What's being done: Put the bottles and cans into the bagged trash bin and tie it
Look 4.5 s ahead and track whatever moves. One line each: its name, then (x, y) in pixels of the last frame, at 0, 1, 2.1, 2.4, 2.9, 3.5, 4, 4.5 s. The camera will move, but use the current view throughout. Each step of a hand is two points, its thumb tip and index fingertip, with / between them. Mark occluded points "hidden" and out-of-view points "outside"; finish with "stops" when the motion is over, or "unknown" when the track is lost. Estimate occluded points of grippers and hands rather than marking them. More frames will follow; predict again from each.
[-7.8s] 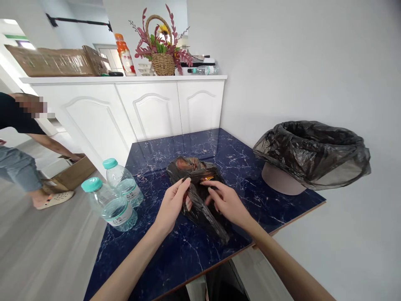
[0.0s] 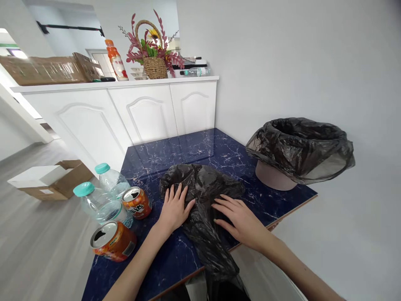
small black plastic bag: (204, 205) (223, 223) (219, 220) (219, 215) (228, 203) (207, 208) (206, 210) (223, 200)
left hand: (192, 200)/(187, 186) (216, 224)/(209, 204) (187, 202)/(188, 188) (183, 211)/(184, 196) (179, 227)/(180, 229) (174, 219)/(170, 209) (172, 220)/(167, 207) (204, 240)/(207, 218)
right hand: (219, 218)/(213, 206) (253, 194)/(234, 187) (226, 223)/(224, 196) (243, 264)/(222, 241) (265, 178)/(260, 185) (208, 202)/(206, 188) (215, 203)/(214, 183) unknown

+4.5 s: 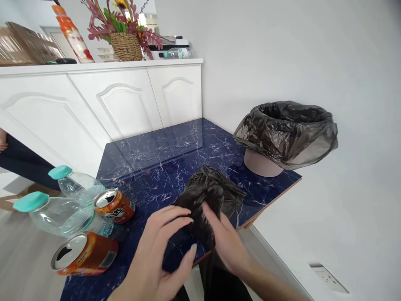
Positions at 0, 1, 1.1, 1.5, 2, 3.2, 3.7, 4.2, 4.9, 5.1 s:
small black plastic bag: (208, 199) (209, 191) (209, 192) (205, 207) (209, 200) (201, 199) (203, 188) (212, 164) (223, 144) (227, 144)
left hand: (188, 246)/(190, 222) (203, 232)/(207, 204) (202, 234)/(205, 206) (193, 217)/(191, 218) (195, 200)/(205, 189) (183, 212)/(188, 208) (183, 211)/(187, 206) (182, 209)/(184, 205) (183, 209)/(185, 208) (182, 210)/(185, 209)

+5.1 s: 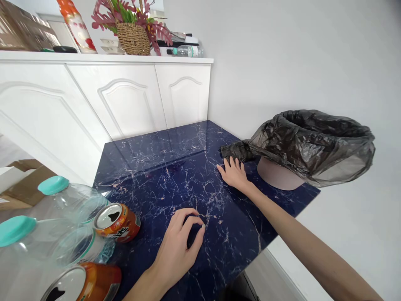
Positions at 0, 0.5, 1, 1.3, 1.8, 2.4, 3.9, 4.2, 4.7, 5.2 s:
mauve trash bin: (284, 168) (284, 168) (284, 168) (284, 168) (284, 168) (284, 168) (284, 168) (287, 165) (248, 187) (194, 202)
black bin liner: (314, 146) (314, 146) (314, 146) (314, 146) (314, 146) (314, 146) (314, 146) (305, 139) (255, 159) (193, 178)
left hand: (201, 228)/(203, 227) (201, 231)/(205, 231) (202, 231)/(207, 232) (204, 231)/(208, 232) (202, 228)/(205, 234) (199, 223)/(200, 231) (202, 224)/(201, 231) (202, 225)/(201, 232) (201, 227)/(202, 235) (204, 250)/(205, 261)
right hand: (218, 166)/(225, 159) (228, 166)/(233, 157) (220, 195)/(222, 180) (220, 194)/(222, 180) (220, 193)/(222, 180) (221, 193)/(221, 180) (293, 148)/(289, 137) (302, 130)/(306, 131) (268, 168)/(279, 174) (222, 193)/(228, 139)

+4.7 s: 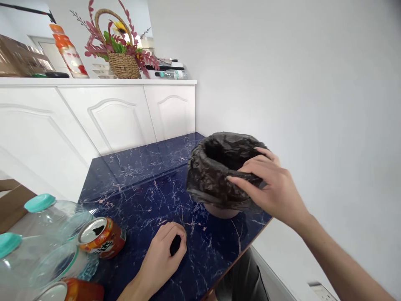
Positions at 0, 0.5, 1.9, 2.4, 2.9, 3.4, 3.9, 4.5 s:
clear bottle with teal cap: (43, 262) (43, 262) (43, 262) (82, 235) (122, 207) (164, 179) (166, 190) hidden
mauve trash bin: (224, 195) (172, 210) (185, 219) stops
black bin liner: (227, 170) (167, 190) (180, 193) stops
left hand: (185, 236)/(185, 244) (188, 259)/(188, 269) (11, 258)/outside unknown
right hand: (231, 178)/(239, 182) (190, 200)/(190, 158) (221, 213)/(218, 214) stops

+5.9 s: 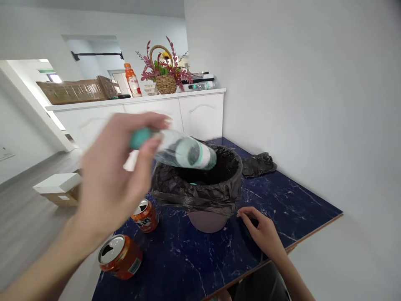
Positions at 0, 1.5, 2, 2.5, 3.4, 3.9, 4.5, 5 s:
orange soda can: (120, 257) (120, 257) (120, 257) (120, 257) (120, 257) (163, 204) (206, 151) (200, 171)
orange soda can: (146, 216) (146, 216) (146, 216) (141, 210) (214, 171) stops
black bin liner: (198, 180) (201, 165) (202, 180) (206, 181) stops
left hand: (154, 144)/(163, 123) (166, 142)/(163, 153) (153, 165)/(151, 174) (146, 211)/(143, 198) (150, 191)/(147, 172) unknown
right hand: (242, 213)/(239, 214) (252, 185)/(240, 179) (266, 205)/(257, 201) (253, 207)/(253, 202) (252, 209)/(249, 208) stops

